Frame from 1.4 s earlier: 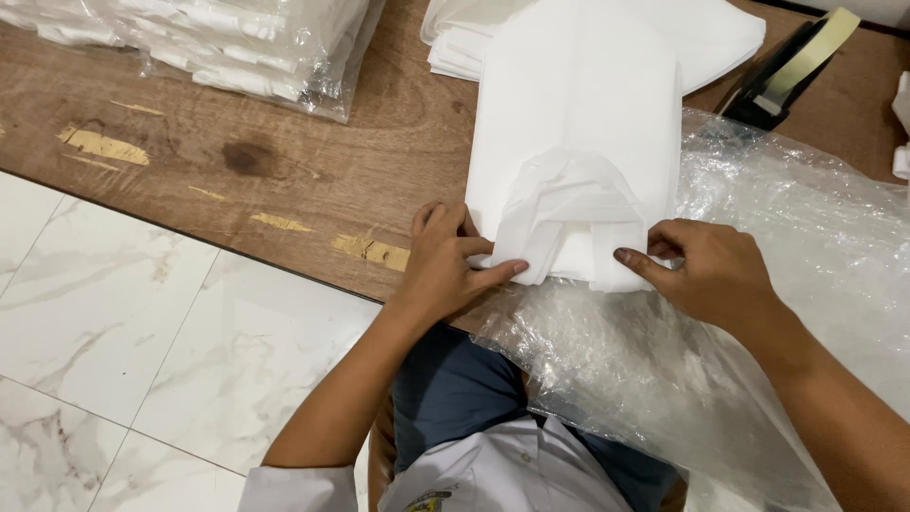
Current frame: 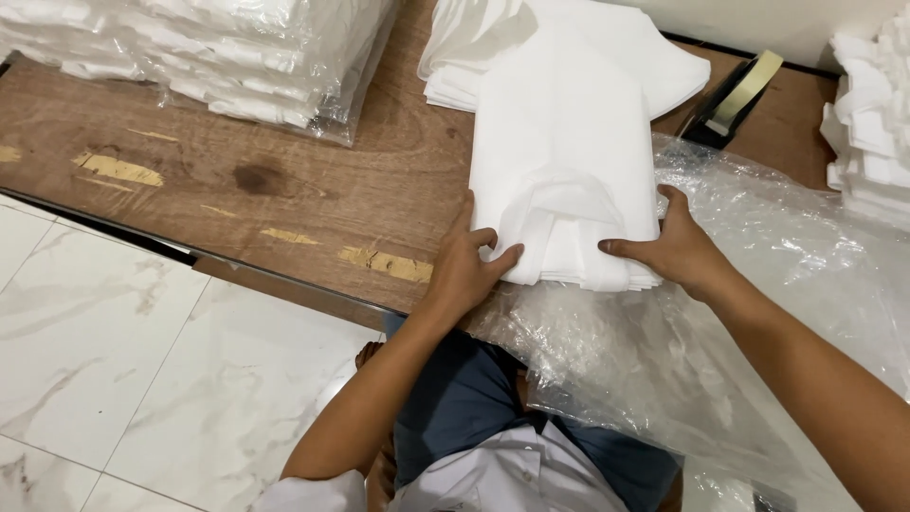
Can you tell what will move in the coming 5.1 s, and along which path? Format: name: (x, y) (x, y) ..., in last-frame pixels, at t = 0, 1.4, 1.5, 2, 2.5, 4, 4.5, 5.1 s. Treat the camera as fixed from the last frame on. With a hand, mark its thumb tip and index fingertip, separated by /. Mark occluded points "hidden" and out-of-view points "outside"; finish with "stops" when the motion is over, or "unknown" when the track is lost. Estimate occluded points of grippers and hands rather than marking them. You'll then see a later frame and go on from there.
left hand: (520, 249)/(495, 258) (516, 240)/(514, 205) (515, 238)/(513, 207) (511, 235)/(524, 201) (455, 92)/(407, 42) (456, 74)/(454, 44) (452, 71)/(451, 52) (440, 74)/(441, 35)
right hand: (603, 241)/(665, 188) (604, 242)/(618, 217) stops

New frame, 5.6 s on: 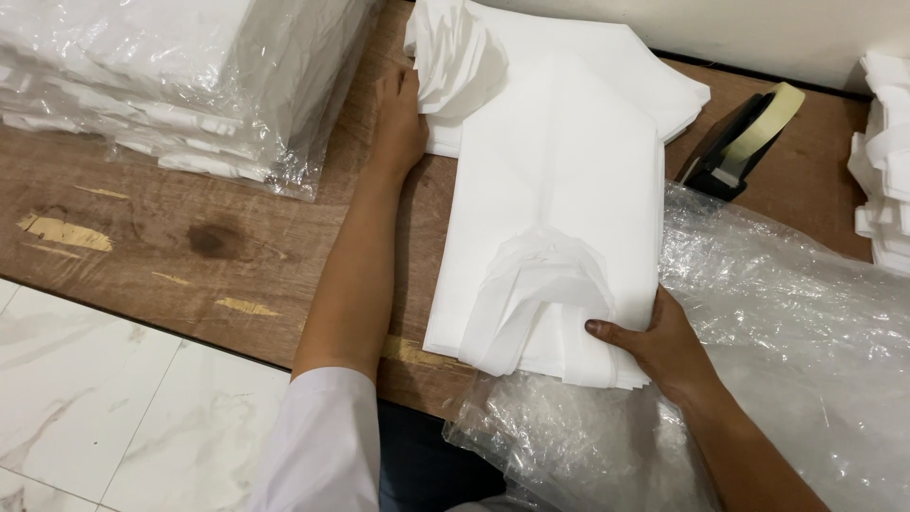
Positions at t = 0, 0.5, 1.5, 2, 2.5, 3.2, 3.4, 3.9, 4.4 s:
left hand: (402, 115)/(420, 81) (443, 115)/(424, 77) (433, 114)/(422, 67) (429, 116)/(451, 62) (442, 109)/(453, 76) (446, 119)/(459, 97) (454, 125)/(460, 95) (463, 126)/(468, 95) (461, 129)/(469, 97)

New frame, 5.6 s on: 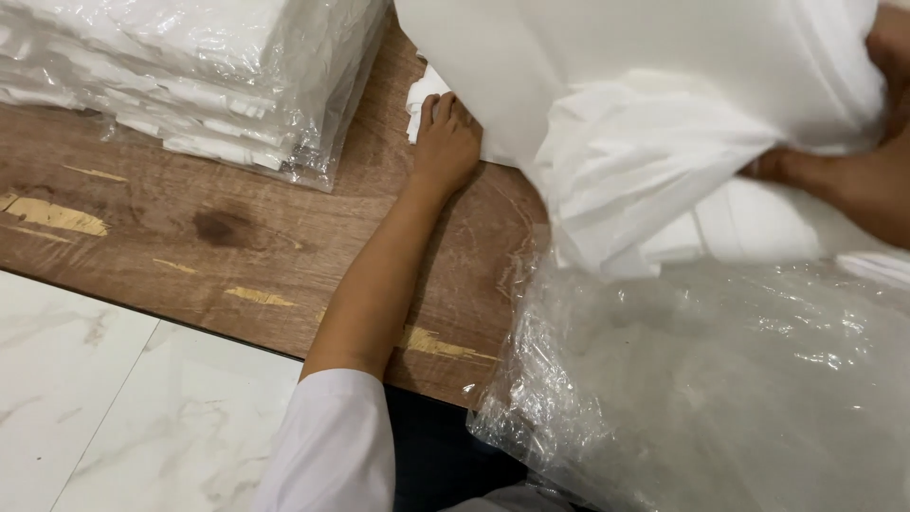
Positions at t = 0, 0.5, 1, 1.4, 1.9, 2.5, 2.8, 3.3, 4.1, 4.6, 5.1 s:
stack of white fabric bags: (647, 107) (461, 8) (513, 66) (532, 65) (549, 70) (547, 76) (547, 77) (556, 76) stops
left hand: (469, 128)/(475, 114) (475, 135)/(480, 102) (486, 151)/(487, 155) (492, 151)/(482, 145) (489, 147)/(481, 138) (497, 156)/(485, 151) (495, 159)/(485, 154) (451, 28)/(398, 7) (449, 93)/(425, 91) (443, 103)/(439, 80) (444, 100)/(438, 79)
right hand: (750, 154)/(842, 39) outside (590, 118)/(589, 131) (595, 141)/(589, 146) (606, 151)/(596, 150) (598, 163)/(599, 155) (594, 166)/(597, 156) (608, 154)/(595, 156) (602, 157)/(595, 157) (603, 165)/(594, 154) (584, 171)/(591, 134)

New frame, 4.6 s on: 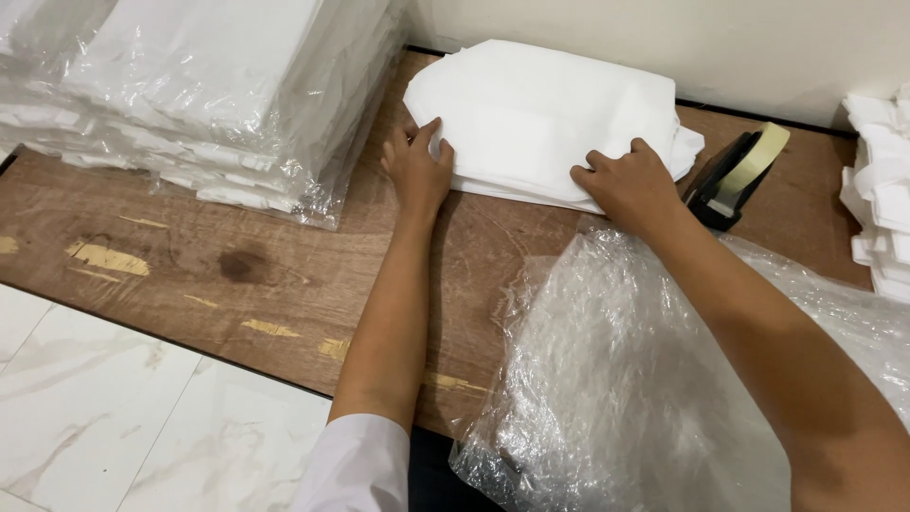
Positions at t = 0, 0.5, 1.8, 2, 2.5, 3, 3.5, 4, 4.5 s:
pile of clear plastic bags: (685, 394) (685, 394) (685, 394) (685, 394) (685, 394) (685, 394) (685, 394) (746, 437) (788, 444)
clear plastic bag: hidden hidden hidden hidden hidden hidden (711, 406) (741, 420) (762, 398)
left hand: (442, 143)/(437, 123) (441, 141)/(436, 121) (442, 125)/(438, 103) (499, 102)/(493, 69) (504, 110)/(482, 79) (501, 111)/(472, 78) (593, 257)/(586, 218) (603, 238)/(608, 208) (604, 222)/(595, 219)
right hand: (604, 194)/(593, 183) (578, 202)/(587, 164) (504, 118)/(529, 80) (506, 120)/(527, 82) (509, 121)/(529, 82) (619, 202)/(606, 182) (737, 334)/(744, 289) (840, 302)/(812, 280) outside

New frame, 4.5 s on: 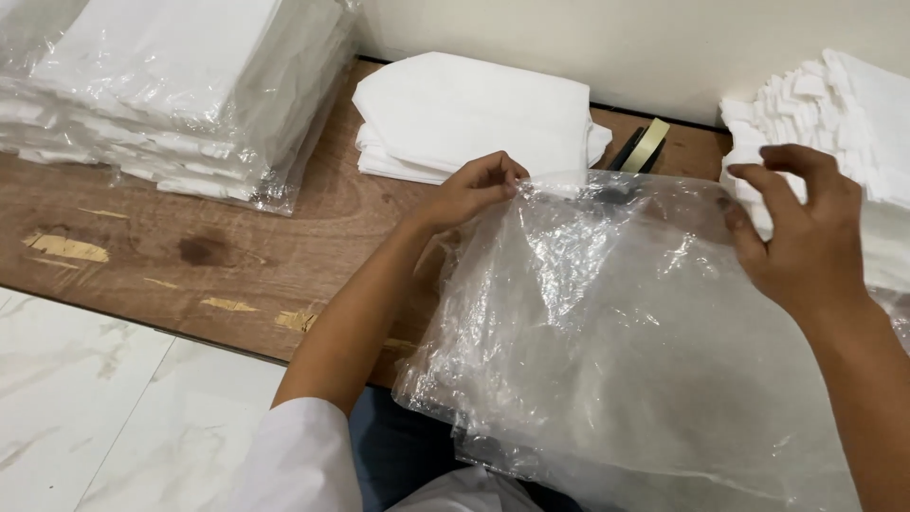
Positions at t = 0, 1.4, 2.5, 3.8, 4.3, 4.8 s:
pile of clear plastic bags: (661, 363) (671, 399) (652, 351) (633, 356) stops
clear plastic bag: (640, 327) (592, 287) (464, 189) (460, 146) (426, 149) (437, 145)
left hand: (515, 194)/(508, 191) (418, 135)/(414, 136) (155, 36)/(154, 46) (302, 60)/(313, 63) (330, 73)/(329, 86) (267, 107)/(306, 117)
right hand: (732, 208)/(735, 175) (727, 328)/(726, 304) (730, 315)/(726, 298) (514, 302)/(514, 305) (588, 264)/(570, 238) (541, 196)/(559, 123)

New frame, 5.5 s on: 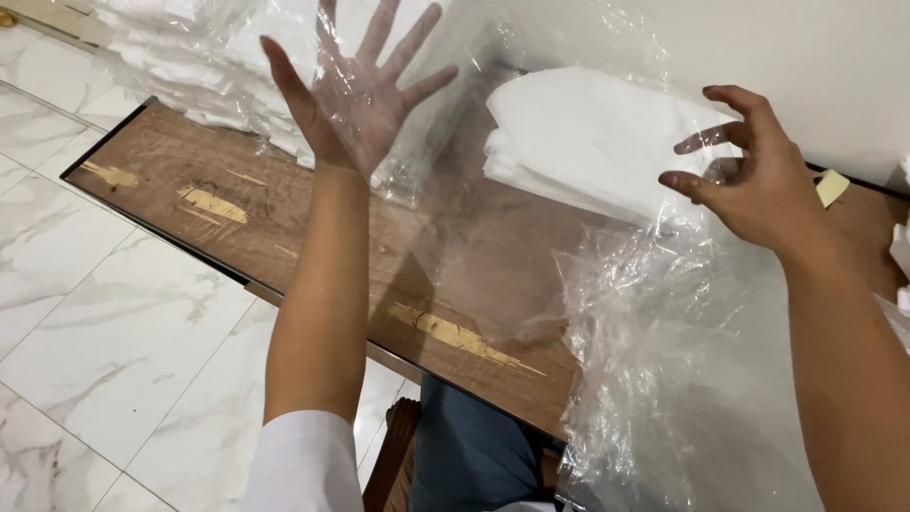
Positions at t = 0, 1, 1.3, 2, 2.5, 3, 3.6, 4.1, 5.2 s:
pile of clear plastic bags: (739, 391) (727, 377) (744, 386) (786, 440) (883, 486) (891, 476) outside stops
clear plastic bag: (498, 156) (499, 161) (499, 161) (499, 161) (499, 161) (531, 159) (550, 169) (578, 191) (593, 207)
left hand: (264, 50)/outside (571, 274)/(575, 253) (581, 298)/(590, 267) (630, 346)/(660, 313) (656, 345)/(675, 319) (639, 335)/(650, 324) (587, 287)/(597, 275) (609, 219)/(612, 219) (642, 269)/(648, 264)
right hand: (667, 180)/(704, 101) (734, 292)/(756, 258) (764, 311)/(798, 261) (789, 345)/(801, 298) outside outside (665, 330)/(664, 302) (628, 326)/(612, 299) (682, 304)/(690, 276)

